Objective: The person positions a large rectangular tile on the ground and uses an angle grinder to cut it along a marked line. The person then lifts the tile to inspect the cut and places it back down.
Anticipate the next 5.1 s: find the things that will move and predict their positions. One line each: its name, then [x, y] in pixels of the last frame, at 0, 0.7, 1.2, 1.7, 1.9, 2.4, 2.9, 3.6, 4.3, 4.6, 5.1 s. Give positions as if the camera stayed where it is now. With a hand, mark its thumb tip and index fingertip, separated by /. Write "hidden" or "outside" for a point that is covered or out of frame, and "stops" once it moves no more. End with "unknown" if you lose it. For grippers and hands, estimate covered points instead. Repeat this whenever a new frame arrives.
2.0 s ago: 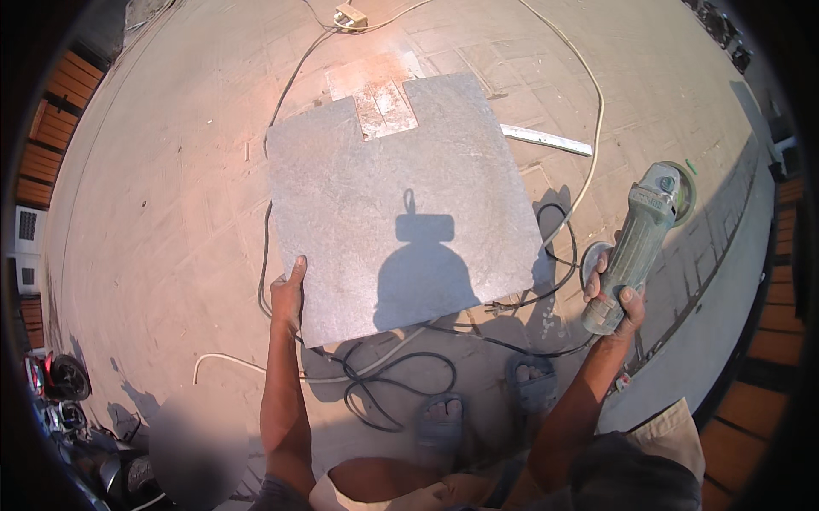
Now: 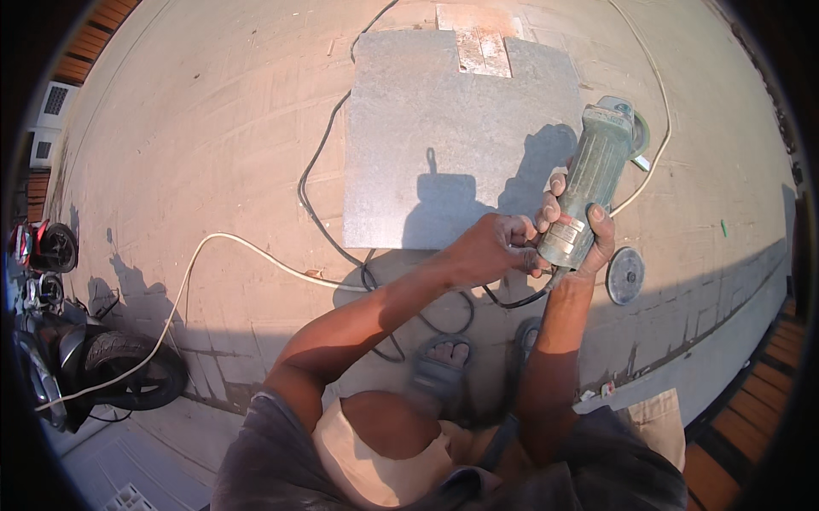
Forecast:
blue-green angle grinder: [592, 179] [625, 169] [608, 164] [644, 224] [680, 305] [645, 406] [634, 399] stops
left hand: [542, 261]/[536, 253] [528, 255]/[528, 235] [512, 242]/[512, 231] [396, 157]/[388, 149] [351, 139]/[346, 133] [290, 92]/[280, 83] [296, 105]/[281, 102] [329, 129]/[324, 140] [338, 126]/[338, 138] [335, 115]/[340, 134] [335, 104]/[336, 128]
right hand: [599, 210]/[570, 160] [576, 205]/[553, 178] [561, 190]/[549, 165] [608, 245]/[616, 228] [636, 313]/[650, 301] [605, 396]/[616, 413] [596, 395]/[608, 412] [603, 391]/[613, 407] [603, 386]/[616, 398] [604, 300]/[619, 285] [574, 146]/[565, 162]

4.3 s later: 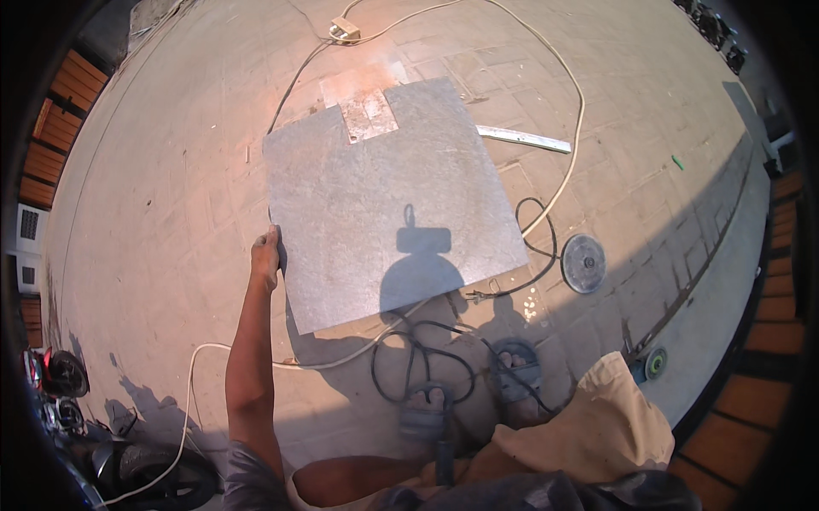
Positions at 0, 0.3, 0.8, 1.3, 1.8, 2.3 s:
large grey notched tile: [390, 208] [389, 209] [389, 206] [388, 191] [401, 302] hidden
left hand: [273, 226]/[279, 235] [267, 217]/[279, 231] [263, 208]/[275, 227] [203, 261]/[219, 271] [114, 373]/[144, 388] unknown
right hand: [611, 371]/[630, 376] [565, 298]/[580, 276] [486, 164]/[487, 181] [543, 172]/[544, 189] [707, 208]/[701, 233] unknown

